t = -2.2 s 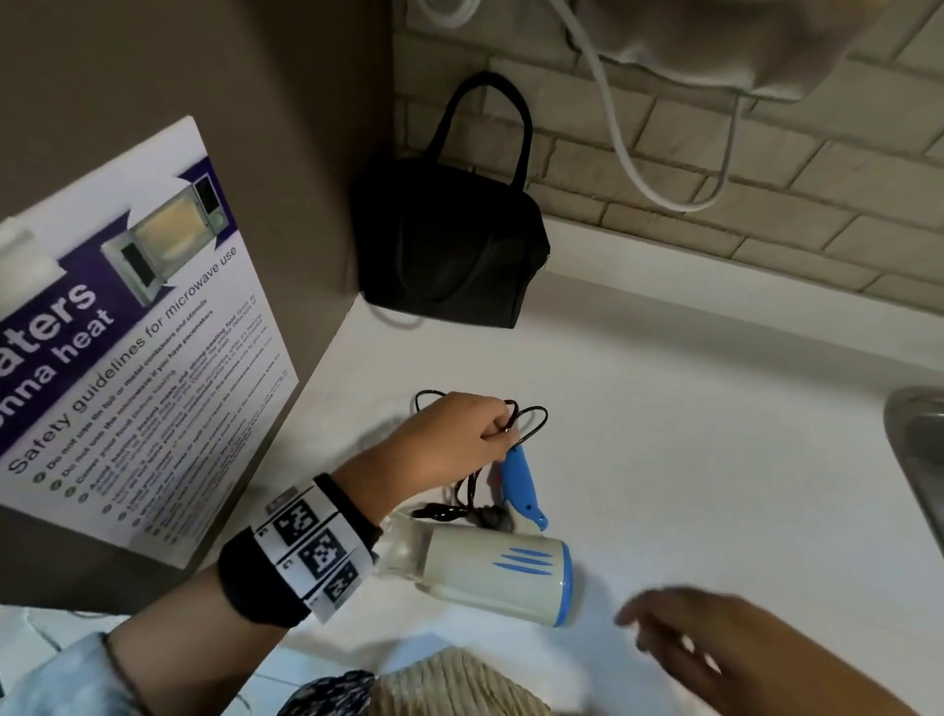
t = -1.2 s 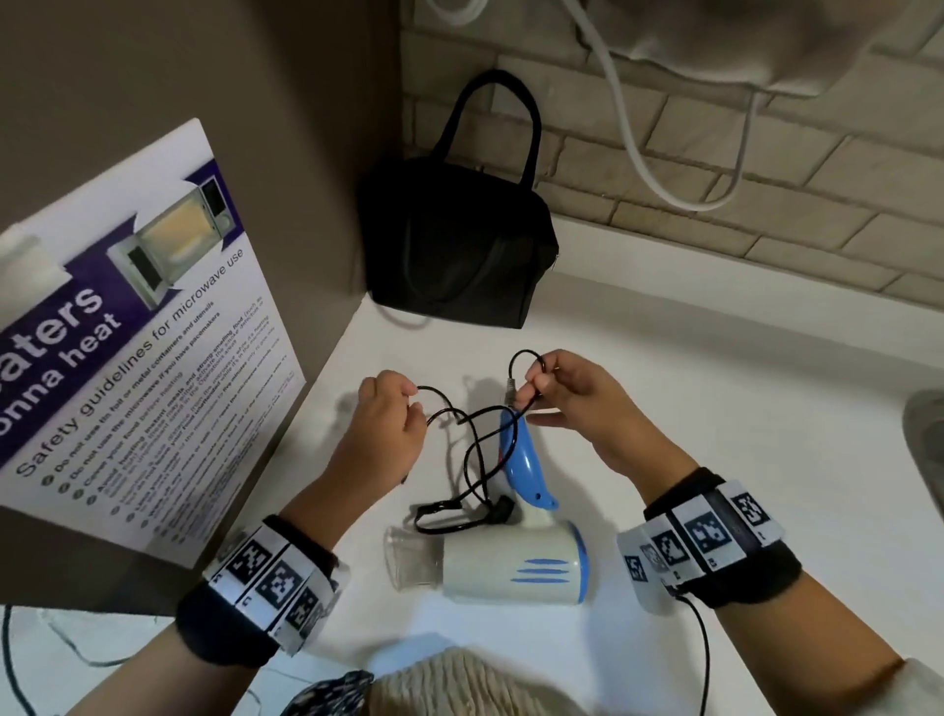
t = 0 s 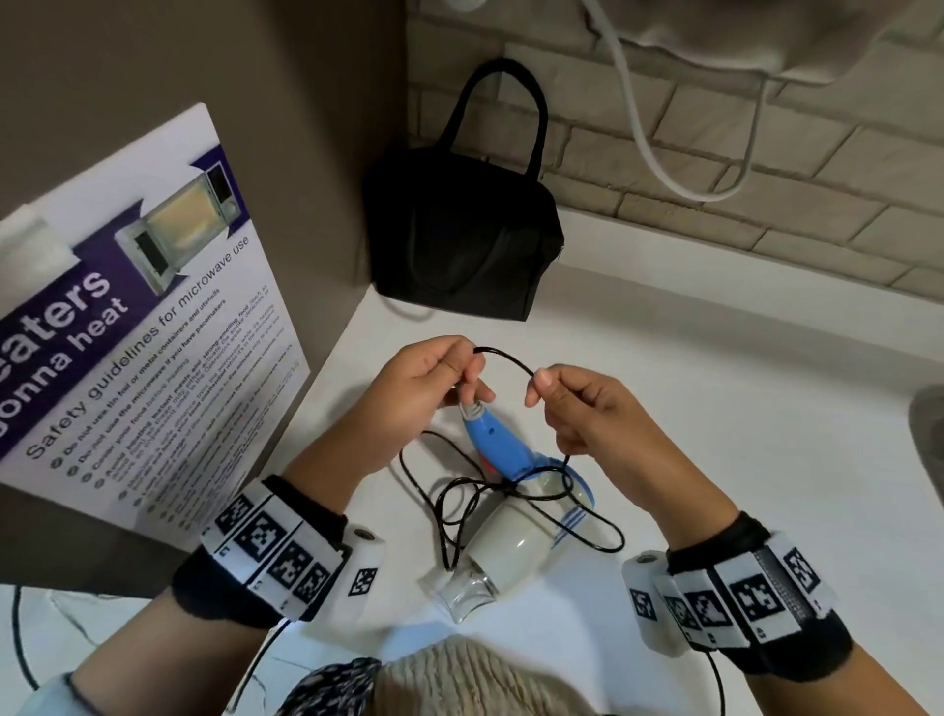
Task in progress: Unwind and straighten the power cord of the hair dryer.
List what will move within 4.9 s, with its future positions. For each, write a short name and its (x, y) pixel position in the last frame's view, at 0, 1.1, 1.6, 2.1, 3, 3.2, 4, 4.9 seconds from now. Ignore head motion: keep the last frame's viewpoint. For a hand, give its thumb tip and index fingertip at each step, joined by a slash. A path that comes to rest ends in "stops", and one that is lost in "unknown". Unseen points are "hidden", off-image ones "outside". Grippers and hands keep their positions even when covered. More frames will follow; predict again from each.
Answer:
white and blue hair dryer: (519, 526) (502, 511) (500, 514) (507, 521) stops
black power cord with plug: (501, 487) (605, 487) (606, 483) (593, 481) (642, 377) (597, 325) (480, 329) (565, 413)
left hand: (463, 347)/(472, 385) (389, 391)/(391, 424) (361, 424)/(374, 452) (538, 354)/(545, 384) (422, 343)/(442, 377) (389, 364)/(414, 384) (356, 335)/(371, 382) (532, 372)/(517, 318)
right hand: (538, 375)/(528, 410) (660, 382)/(668, 398) (654, 383)/(659, 400) (569, 339)/(580, 380) (589, 309)/(581, 335) (607, 174)/(589, 205) (560, 322)/(559, 356) (544, 291)/(494, 337)

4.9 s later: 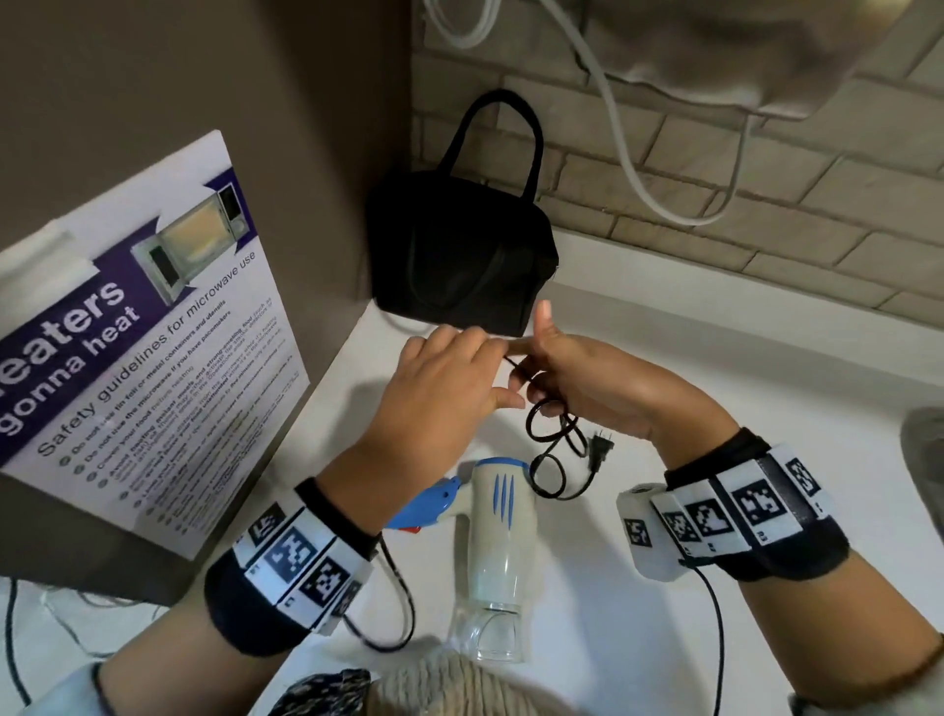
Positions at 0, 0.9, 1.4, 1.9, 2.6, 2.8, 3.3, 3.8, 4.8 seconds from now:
black power cord with plug: (553, 425) (501, 429) (504, 427) (470, 367) (454, 303) (454, 299) (442, 388) (524, 383) (521, 346)
left hand: (522, 384)/(509, 333) (422, 357)/(442, 379) (383, 335)/(398, 363) (389, 290)/(413, 317) (381, 245)/(412, 301) (354, 221)/(394, 294) (314, 325)/(343, 362) (515, 375)/(499, 306) (527, 353)/(522, 325)
right hand: (533, 307)/(487, 351) (553, 359)/(540, 401) (583, 381)/(570, 399) (552, 327)/(538, 312) (512, 355)/(500, 377) (536, 374)/(514, 384) (587, 388)/(564, 388) (517, 327)/(509, 358) (534, 309)/(519, 309)

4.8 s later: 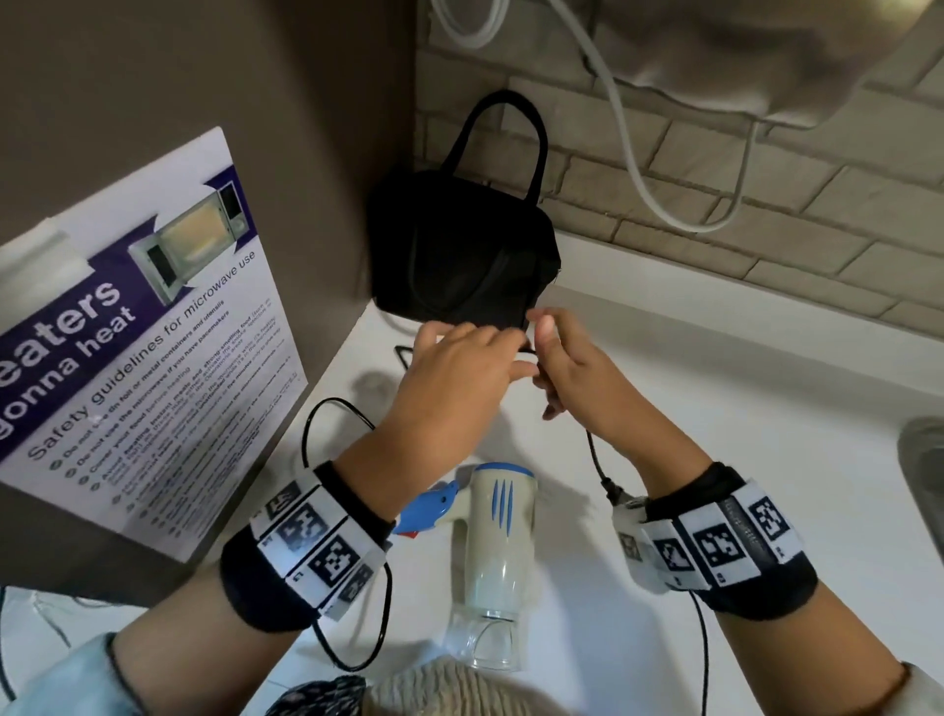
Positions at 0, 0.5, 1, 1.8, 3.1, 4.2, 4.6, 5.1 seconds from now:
black power cord with plug: (524, 351) (482, 334) (473, 332) (487, 335) (473, 344) (509, 377) (499, 376) (476, 356)
left hand: (529, 359)/(524, 330) (448, 275)/(459, 327) (453, 324)/(461, 320) (466, 339)/(480, 310) (453, 346)/(467, 323) (503, 397)/(521, 381) (488, 391)/(505, 378) (439, 348)/(462, 357)
right hand: (538, 315)/(522, 314) (570, 389)/(579, 428) (601, 375)/(591, 378) (524, 409)/(537, 364) (545, 455)/(514, 440) (533, 385)/(539, 374) (592, 354)/(568, 353) (665, 408)/(652, 411)

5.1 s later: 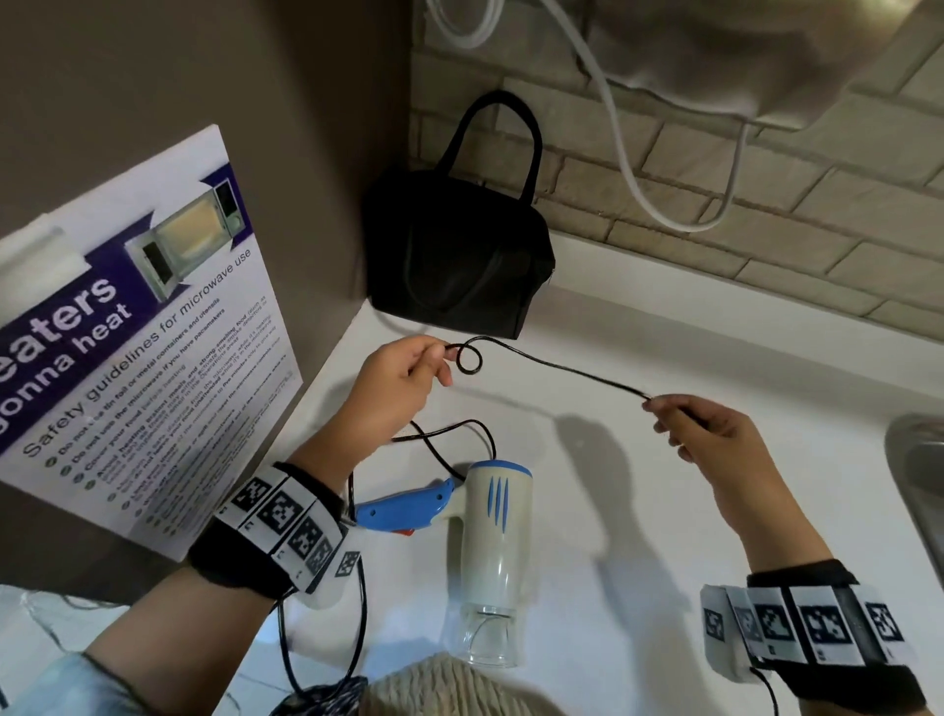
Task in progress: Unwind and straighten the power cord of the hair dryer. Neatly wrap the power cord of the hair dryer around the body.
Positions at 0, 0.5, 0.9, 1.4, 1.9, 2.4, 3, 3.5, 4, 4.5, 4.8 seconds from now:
white and blue hair dryer: (491, 531) (491, 531) (491, 531) (491, 531) (491, 531) (491, 531) (491, 531) (488, 524) (477, 533) (418, 530) (422, 530)
black power cord with plug: (472, 354) (477, 354) (482, 409) (479, 335) (472, 340) (459, 392) (444, 396) (434, 399) (441, 368) (435, 349) (524, 334)
left hand: (435, 346)/(458, 355) (419, 306)/(442, 319) (458, 328)/(478, 341) (418, 312)/(441, 323) (387, 303)/(409, 312) (425, 375)/(427, 344) (419, 373)/(418, 355) (382, 394)/(401, 390) (408, 434)/(425, 458) (503, 394)/(512, 419) (519, 378)/(519, 421)
right hand: (658, 405)/(646, 408) (613, 447)/(610, 444) (543, 410)/(527, 383) (537, 365)/(536, 394) (632, 436)/(618, 451) (617, 450)/(602, 430) (577, 439)/(573, 412) (392, 526)/(372, 494) (450, 457)/(466, 390) (494, 365)/(493, 396) (526, 347)/(544, 413)

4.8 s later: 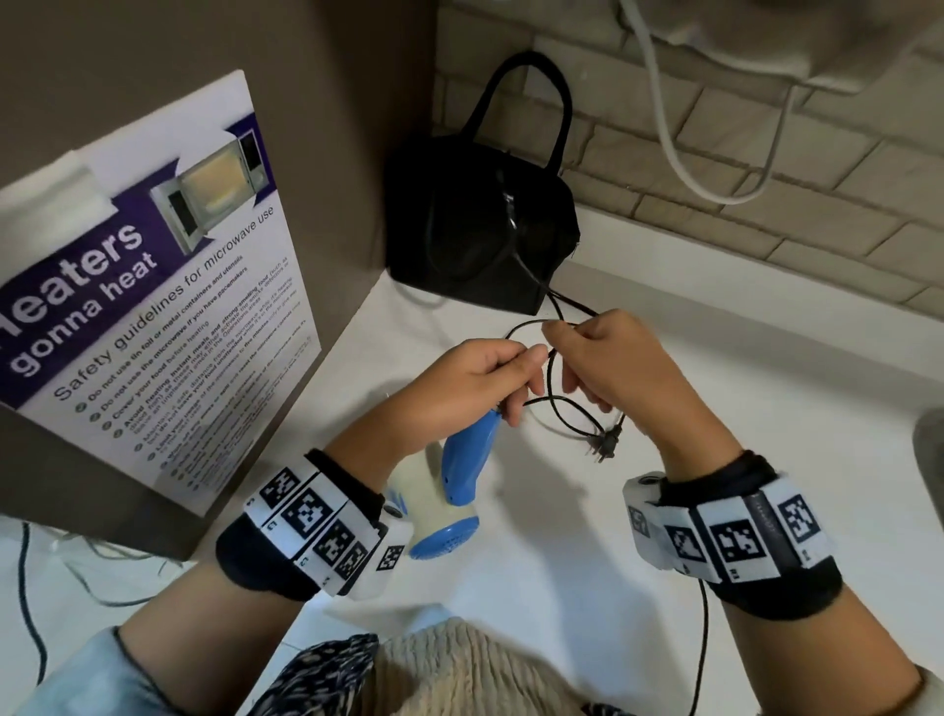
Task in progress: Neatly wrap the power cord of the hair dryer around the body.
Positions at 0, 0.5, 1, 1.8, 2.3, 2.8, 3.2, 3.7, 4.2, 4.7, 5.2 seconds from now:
white and blue hair dryer: (440, 495) (432, 497) (421, 491) (444, 520) (448, 523) (449, 529) (449, 537) (454, 526) (456, 537) (454, 552) (452, 548)
black power cord with plug: (549, 303) (474, 313) (559, 359) (664, 422) (500, 331) (498, 340) (497, 335) (587, 402) (548, 422) (542, 447) (539, 444)
left hand: (542, 348)/(541, 391) (532, 378)/(552, 392) (506, 344)/(527, 334) (498, 354)/(530, 319) (506, 332)/(527, 351) (498, 345)/(530, 343) (521, 351)/(547, 368) (495, 347)/(508, 300) (523, 342)/(546, 377) (519, 336)/(514, 372) (513, 325)/(511, 359)
right hand: (550, 317)/(566, 384) (504, 324)/(479, 348) (551, 373)/(551, 404) (513, 409)/(503, 424) (517, 315)/(508, 326) (522, 296)/(512, 311) (507, 318)/(498, 340) (485, 425)/(490, 443) (552, 313)/(542, 329) (523, 316)/(508, 345) (524, 314)/(501, 337)

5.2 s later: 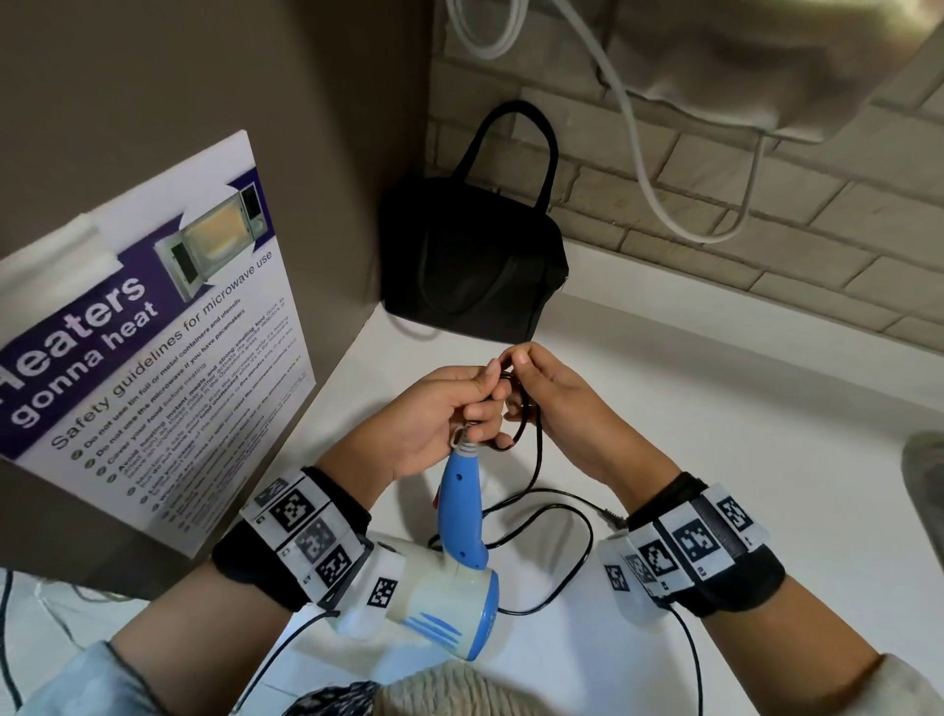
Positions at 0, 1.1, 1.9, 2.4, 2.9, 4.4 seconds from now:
white and blue hair dryer: (445, 588) (451, 577) (455, 574) (460, 589) (454, 566) (458, 594)
black power cord with plug: (531, 480) (489, 395) (535, 481) (526, 464) (475, 407) (542, 484)
left hand: (504, 362)/(502, 396) (505, 397)/(526, 364) (500, 369)/(533, 369) (534, 408)/(554, 397) (486, 368)/(491, 341) (524, 406)/(530, 430)
right hand: (514, 351)/(492, 373) (496, 449)/(495, 455) (517, 351)/(525, 373) (509, 351)/(517, 379) (495, 487)/(496, 500) (497, 425)/(469, 400)

